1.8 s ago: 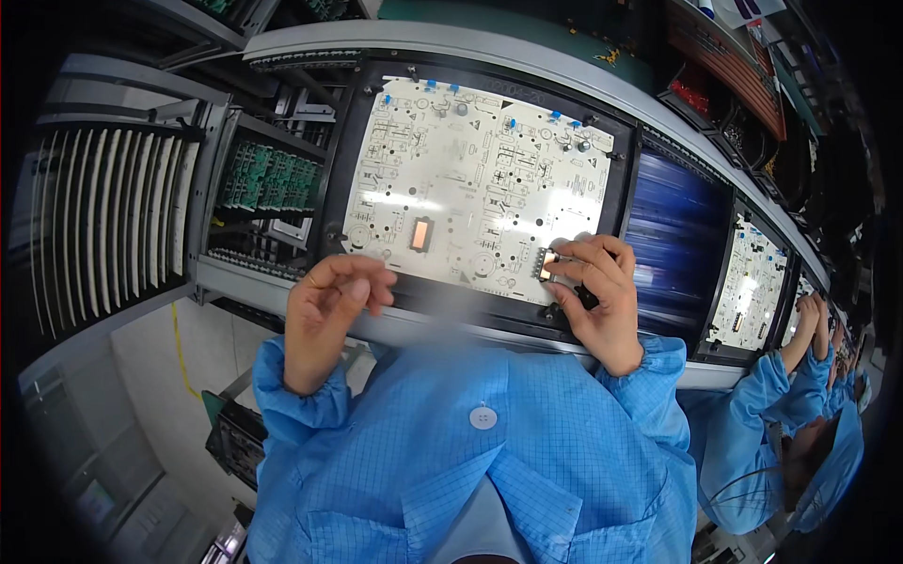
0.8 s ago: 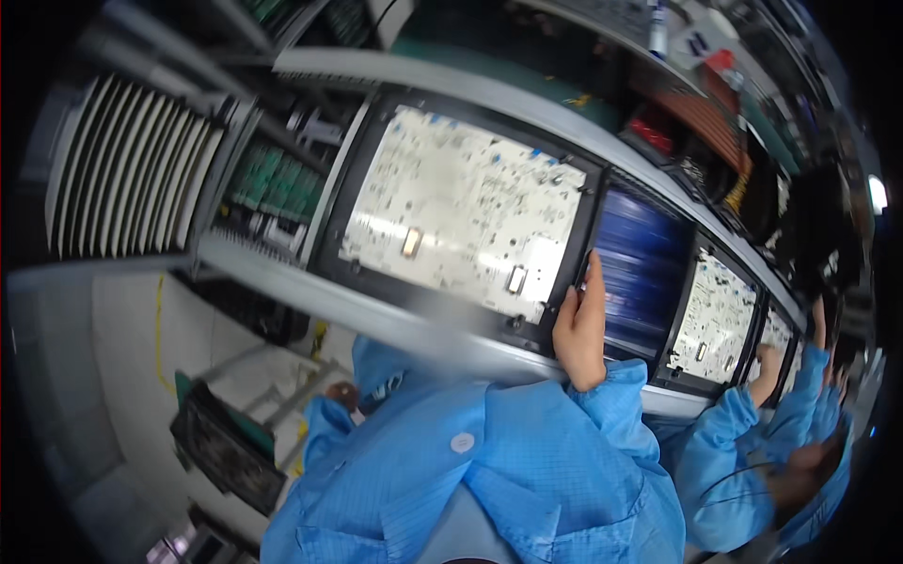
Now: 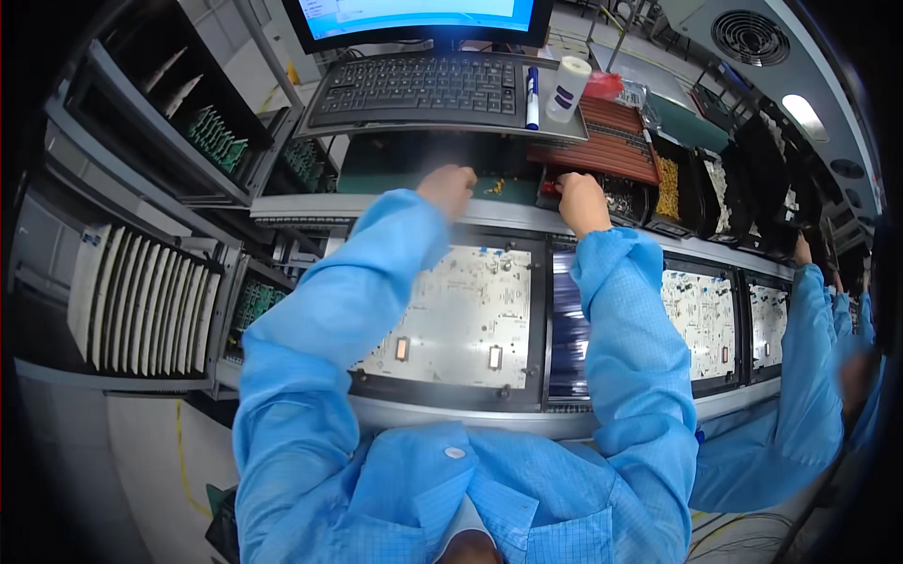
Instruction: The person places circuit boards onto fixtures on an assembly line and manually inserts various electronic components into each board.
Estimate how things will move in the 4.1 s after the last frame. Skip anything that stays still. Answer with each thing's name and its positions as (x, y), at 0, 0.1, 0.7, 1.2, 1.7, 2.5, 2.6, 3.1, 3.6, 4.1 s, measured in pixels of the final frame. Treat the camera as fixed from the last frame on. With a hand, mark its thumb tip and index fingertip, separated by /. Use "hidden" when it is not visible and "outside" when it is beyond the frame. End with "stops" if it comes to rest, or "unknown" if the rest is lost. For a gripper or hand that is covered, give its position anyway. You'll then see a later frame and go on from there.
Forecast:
left hand: (469, 192)/(472, 184) (475, 179)/(477, 171) (490, 170)/(493, 161) (545, 154)/(536, 153) (545, 157)/(545, 161) (546, 163)/(546, 154) (551, 175)/(546, 165) (456, 318)/(448, 310) (457, 322)/(452, 311) (450, 314)/(447, 303)
right hand: (565, 192)/(562, 188) (563, 190)/(559, 187) (561, 186)/(552, 177) (586, 185)/(583, 177) (602, 192)/(604, 185) (606, 186)/(602, 179) (610, 187)/(606, 178) (520, 306)/(514, 300) (617, 192)/(615, 188) (568, 274)/(569, 276)

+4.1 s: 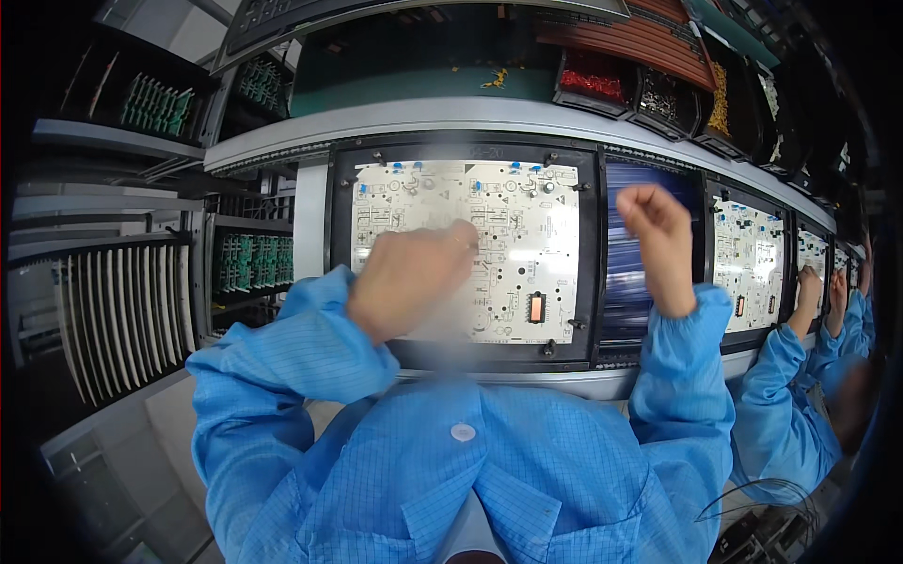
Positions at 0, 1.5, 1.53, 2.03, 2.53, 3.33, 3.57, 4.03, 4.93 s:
left hand: (469, 257)/(464, 243) (485, 195)/(482, 187) (486, 195)/(482, 187) (490, 196)/(484, 188) (491, 201)/(486, 190) (496, 201)/(489, 193) (500, 199)/(493, 190) (476, 207)/(497, 188) (438, 266)/(439, 253)
right hand: (619, 201)/(619, 202) (636, 236)/(629, 234) stops

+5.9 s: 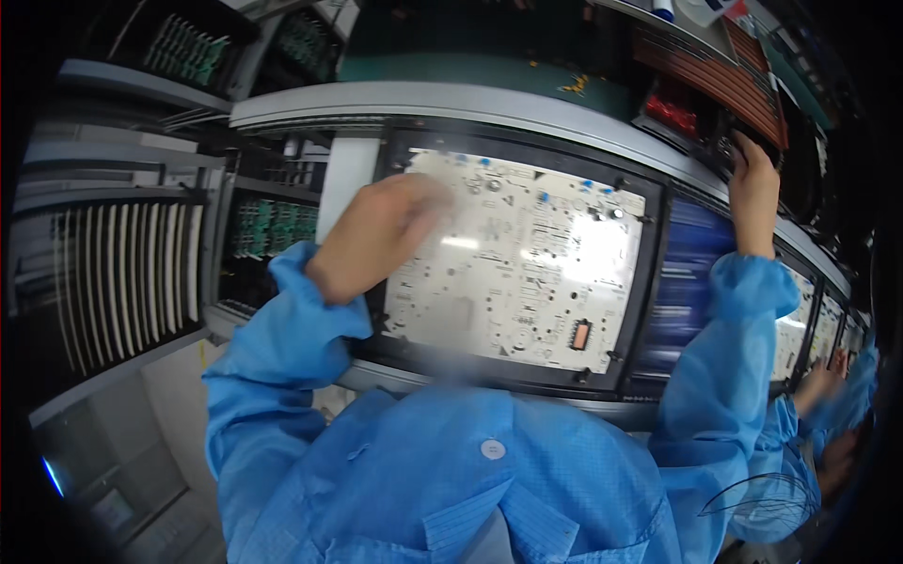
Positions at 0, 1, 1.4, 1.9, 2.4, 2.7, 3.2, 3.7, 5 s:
black fixture with white circuit board: (514, 257) (514, 257) (514, 257) (514, 257) (514, 257) (514, 257) (559, 255) (579, 256) (505, 251)
small black capacitor: hidden (472, 188) (478, 187) (484, 188) (491, 192) (463, 182) stops
left hand: (437, 215)/(440, 198) (460, 191)/(465, 181) (464, 190)/(469, 179) (471, 193)/(477, 182) (461, 203)/(481, 188) (425, 186)/(458, 149) (394, 223)/(417, 192) (386, 223)/(420, 193) (370, 251)/(371, 208)
right hand: (738, 151)/(733, 135) (720, 124)/(728, 119) (720, 128)/(728, 125) (726, 130)/(729, 120) (754, 211)/(757, 189) (649, 278)/(650, 261) (577, 263)/(577, 248) (595, 253)/(596, 239) (667, 105)/(657, 94)

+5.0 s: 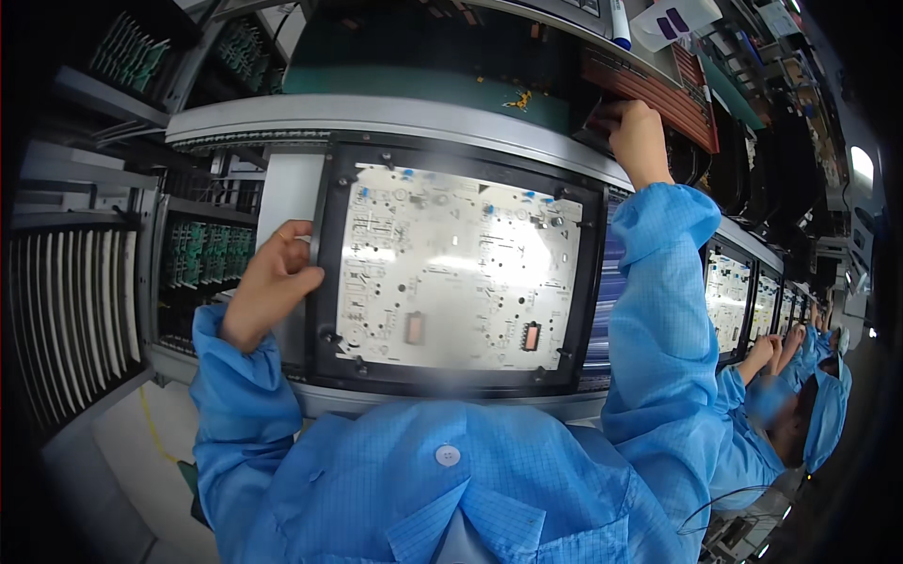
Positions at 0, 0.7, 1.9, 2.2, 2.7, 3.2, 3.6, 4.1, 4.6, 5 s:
black fixture with white circuit board: (460, 265) (480, 268) stops
left hand: (322, 273)/(320, 227) (354, 305)/(362, 284) (521, 351)/(519, 358) (521, 356)/(522, 361) (515, 346)/(517, 352) (509, 342)/(521, 355) (485, 325)/(505, 338) (483, 322)/(503, 333) (454, 295)/(508, 300) (479, 304)/(522, 309)
right hand: (610, 120)/(601, 110) (610, 114)/(606, 107) (530, 345)/(528, 339) (527, 349)/(524, 345) (525, 336)/(518, 332) (562, 320)/(565, 316) (579, 296)/(582, 291) (582, 293)/(586, 288) (583, 313)/(587, 299) (505, 345)/(501, 333)

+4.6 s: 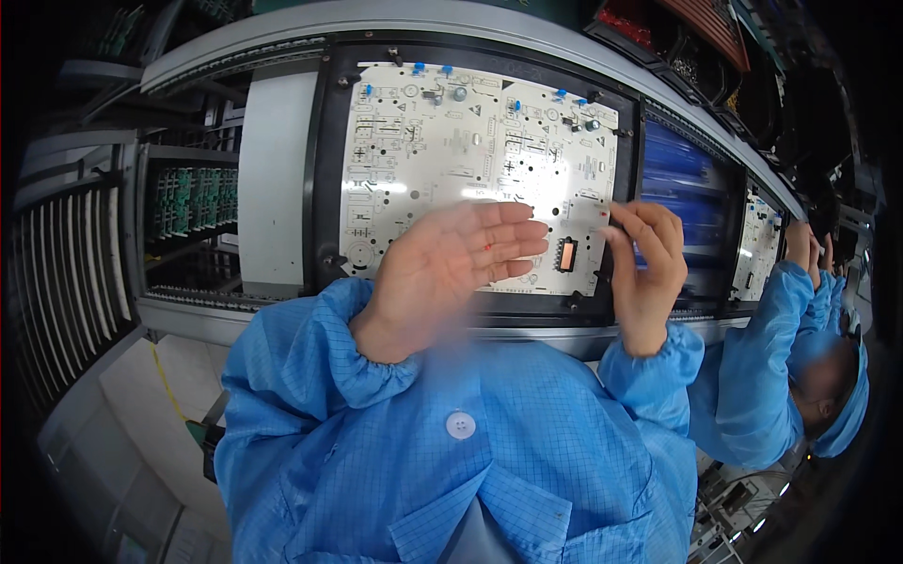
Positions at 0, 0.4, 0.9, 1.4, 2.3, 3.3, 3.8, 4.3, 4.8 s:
left hand: (455, 200)/(522, 209) (486, 208)/(539, 218) (520, 261)/(528, 272) (504, 251)/(512, 261) (448, 248)/(467, 235) (325, 202)/(308, 168) (299, 215)/(287, 183) (394, 187)/(449, 182) (508, 208)/(555, 221)
right hand: (612, 230)/(616, 213) (520, 263)/(514, 246) (528, 254)/(521, 252) (523, 240)/(512, 242) (508, 192)/(510, 186) (734, 108)/(735, 99) (714, 72)/(716, 70) (731, 100)/(722, 91) (549, 258)/(533, 239)

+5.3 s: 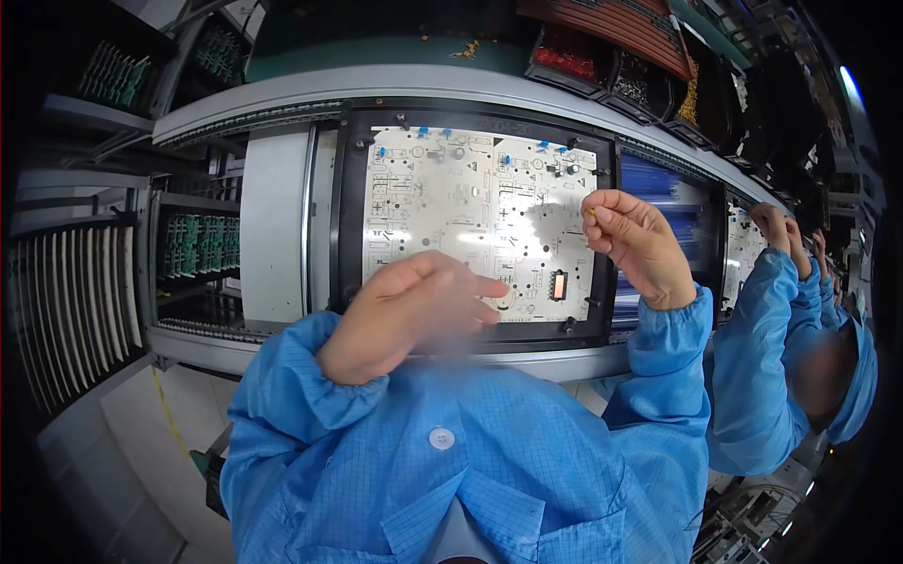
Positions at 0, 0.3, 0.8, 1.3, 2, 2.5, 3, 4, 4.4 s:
small yellow capacitor: (422, 263) (377, 247) hidden hidden (438, 178) hidden hidden (436, 178) (436, 178)
small yellow capacitor: (588, 214) (576, 207) (589, 199) (618, 190) (618, 198) (562, 190) (556, 191) stops
left hand: (445, 273)/(481, 273) (375, 210)/(412, 213) (398, 172)/(414, 177) (415, 174)/(420, 168) (425, 177)/(431, 173) (383, 161)/(401, 157) (368, 191)/(394, 188) (416, 205)/(415, 193) (416, 205)/(416, 194)
right hand: (603, 210)/(587, 201) (588, 211)/(574, 204) (597, 201)/(582, 198) (624, 195)/(612, 197) (622, 201)/(612, 200) (572, 194)/(572, 185) (564, 194)/(564, 185) (617, 230)/(603, 215) (625, 228)/(612, 216)

